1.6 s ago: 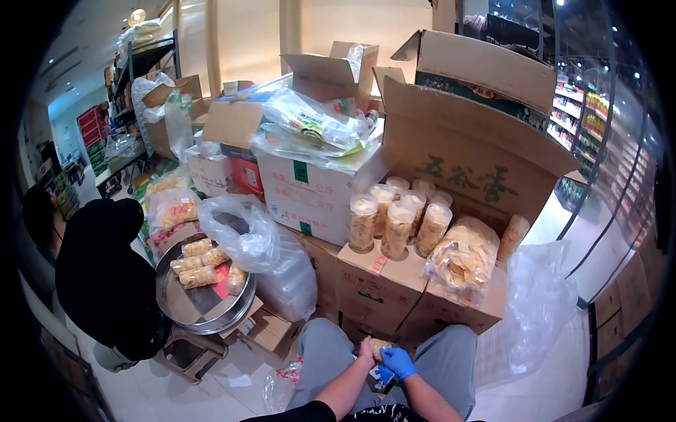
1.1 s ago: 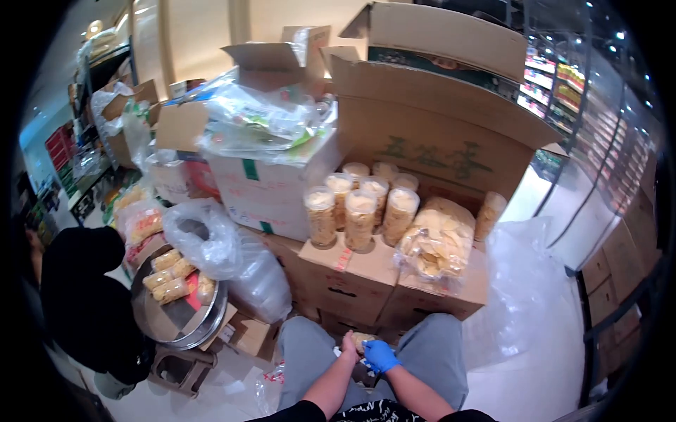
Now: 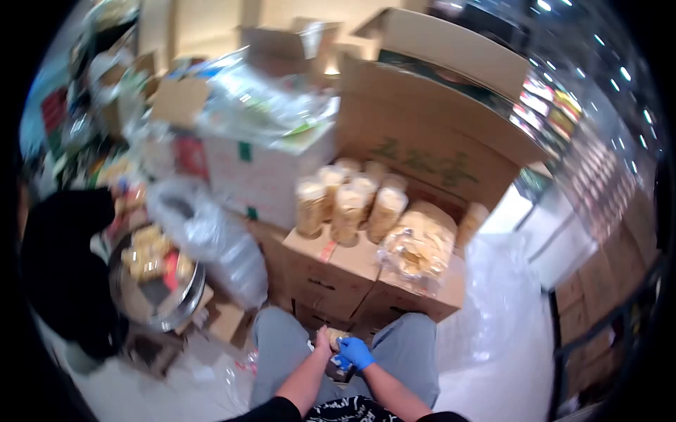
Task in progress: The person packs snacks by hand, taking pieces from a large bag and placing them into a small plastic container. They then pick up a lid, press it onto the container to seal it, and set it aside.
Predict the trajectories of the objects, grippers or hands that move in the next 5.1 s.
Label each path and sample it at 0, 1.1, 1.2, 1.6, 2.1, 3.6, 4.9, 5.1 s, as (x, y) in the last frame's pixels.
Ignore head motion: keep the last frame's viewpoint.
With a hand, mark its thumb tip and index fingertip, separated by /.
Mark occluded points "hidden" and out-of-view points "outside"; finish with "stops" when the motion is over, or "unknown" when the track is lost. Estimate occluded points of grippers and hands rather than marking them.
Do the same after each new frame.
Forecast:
left hand: (325, 321)/(336, 324) (324, 324)/(334, 328) (324, 324)/(334, 328) (329, 326)/(329, 333) (326, 320)/(318, 334) (327, 322)/(336, 327) (327, 319)/(341, 324) (330, 319)/(343, 324)
right hand: (337, 339)/(339, 339) (338, 339)/(338, 339) (338, 339)/(338, 339) (338, 340)/(339, 342) (338, 335)/(340, 336) (341, 339)/(341, 339) (419, 262)/(420, 248) (422, 255)/(423, 243)

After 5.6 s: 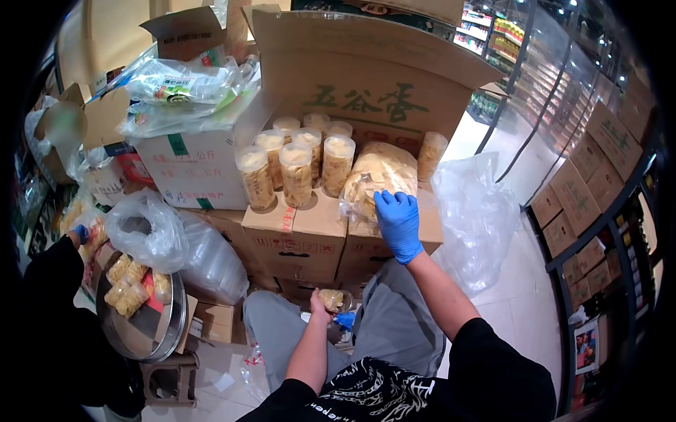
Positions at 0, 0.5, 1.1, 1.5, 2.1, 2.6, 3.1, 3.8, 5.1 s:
small bunch of yellow chips: hidden (385, 225) (331, 295) hidden hidden hidden hidden hidden hidden
right hand: (384, 204)/(380, 193) (392, 230)/(396, 222) (335, 300)/(335, 295) (331, 298)/(328, 294) (330, 301)/(329, 298) (335, 311)/(331, 306) (328, 313)/(334, 314) (333, 299)/(338, 303) (381, 210)/(378, 197)

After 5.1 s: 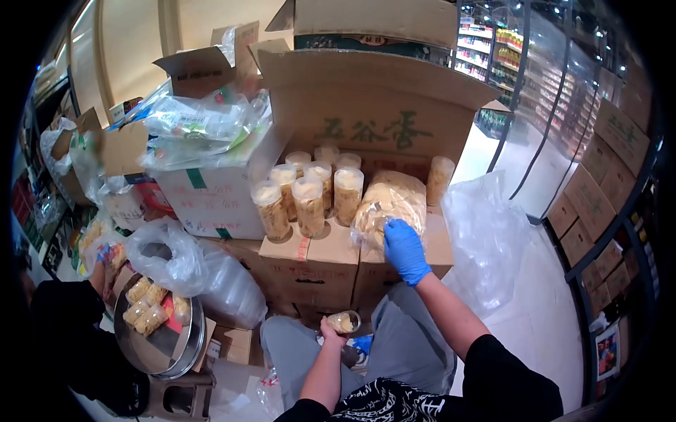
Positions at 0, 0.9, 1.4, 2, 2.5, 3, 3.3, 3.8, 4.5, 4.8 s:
clear plastic snack container: (343, 322) (345, 320) (353, 319) (353, 320) (351, 320) (342, 321) (342, 321) (329, 314) (331, 314) (335, 314)
small bunch of yellow chips: hidden hidden hidden hidden (393, 232) (392, 223) (401, 229) (355, 297) (329, 314) (334, 316)
left hand: (324, 314)/(337, 312) (328, 309)/(342, 307) (335, 309)/(349, 307) (334, 306)/(348, 305) (332, 308)/(346, 307) (322, 311)/(336, 310) (322, 310)/(336, 309) (307, 309)/(321, 303) (311, 309)/(327, 302) (316, 304)/(332, 302)
right hand: (390, 237)/(386, 225) (385, 237)/(380, 220) (389, 244)/(384, 231) (391, 251)/(384, 241) (399, 246)/(397, 241) (410, 223)/(413, 216) (419, 227)/(420, 221) (373, 301)/(374, 294) (339, 324)/(336, 317) (336, 329)/(334, 323)

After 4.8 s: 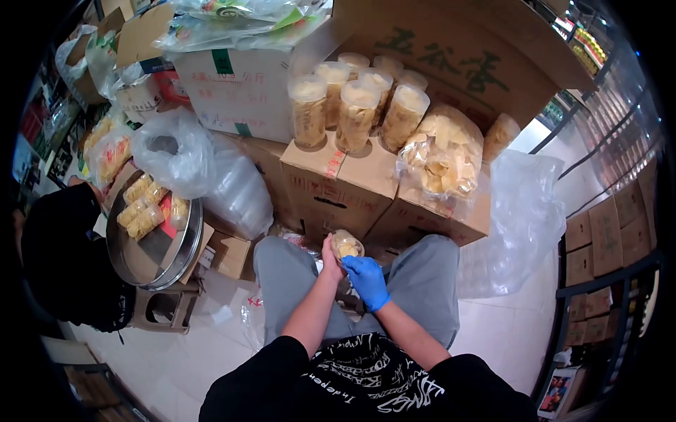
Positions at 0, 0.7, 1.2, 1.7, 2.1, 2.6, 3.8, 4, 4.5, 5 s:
clear plastic snack container: (346, 246) (355, 252) (352, 259) (351, 262) (351, 261) (351, 260) (348, 264) (349, 265) (352, 263) (352, 274)
left hand: (330, 231)/(347, 231) (344, 235)/(356, 238) (344, 242)/(355, 245) (340, 244)/(352, 247) (336, 243)/(351, 245) (338, 243)/(351, 245) (330, 245)/(342, 247) (332, 247)/(345, 251) (335, 244)/(350, 251) (319, 263)/(347, 229)
right hand: (347, 267)/(346, 259) (354, 263)/(355, 262) (354, 276)/(351, 273) (353, 284)/(346, 270) (358, 277)/(357, 271) (349, 278)/(350, 267) (344, 278)/(344, 270) (352, 271)/(354, 267) (357, 261)/(359, 262) (360, 264)/(361, 270)

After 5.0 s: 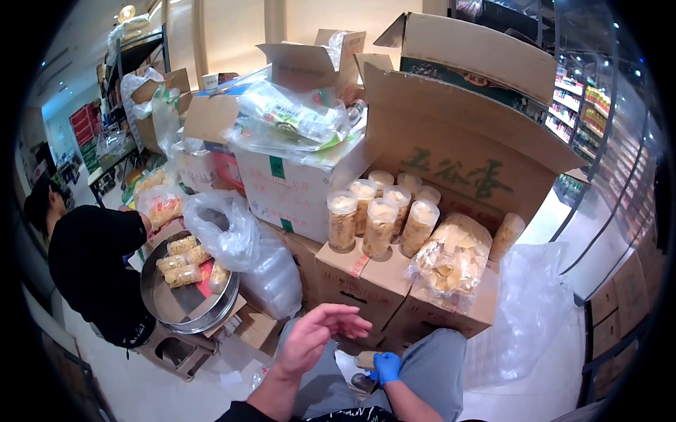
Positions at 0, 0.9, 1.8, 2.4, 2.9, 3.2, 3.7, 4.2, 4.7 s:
clear plastic snack container: (367, 361) hidden (363, 356) (366, 353) (378, 339) (385, 342) (371, 334) (375, 334) (379, 337)
left hand: (330, 325)/(354, 307) outside/(539, 391) (324, 383)/(361, 371) (340, 294)/(349, 287) (364, 324)/(379, 329) (375, 324)/(389, 330) (355, 321)/(369, 319) (356, 321)/(370, 320) (362, 322)/(375, 322)
right hand: (375, 352)/(375, 358) (369, 354)/(366, 356) (370, 349)/(372, 353) (375, 350)/(376, 354) (373, 346)/(376, 344) (376, 352)/(379, 349) (439, 290)/(441, 279) (436, 268)/(431, 251) (436, 267)/(430, 249)

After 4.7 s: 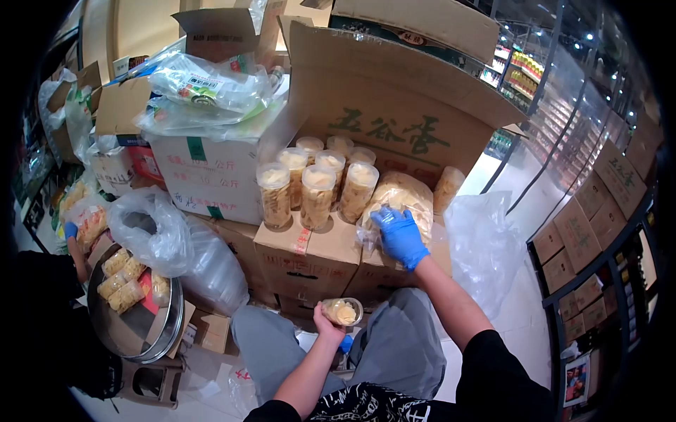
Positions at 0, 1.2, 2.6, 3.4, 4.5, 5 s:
right hand: (385, 230)/(375, 212) (400, 231)/(394, 217) (409, 243)/(405, 229) (402, 227)/(402, 219) (405, 238)/(405, 228) (401, 240)/(405, 234)

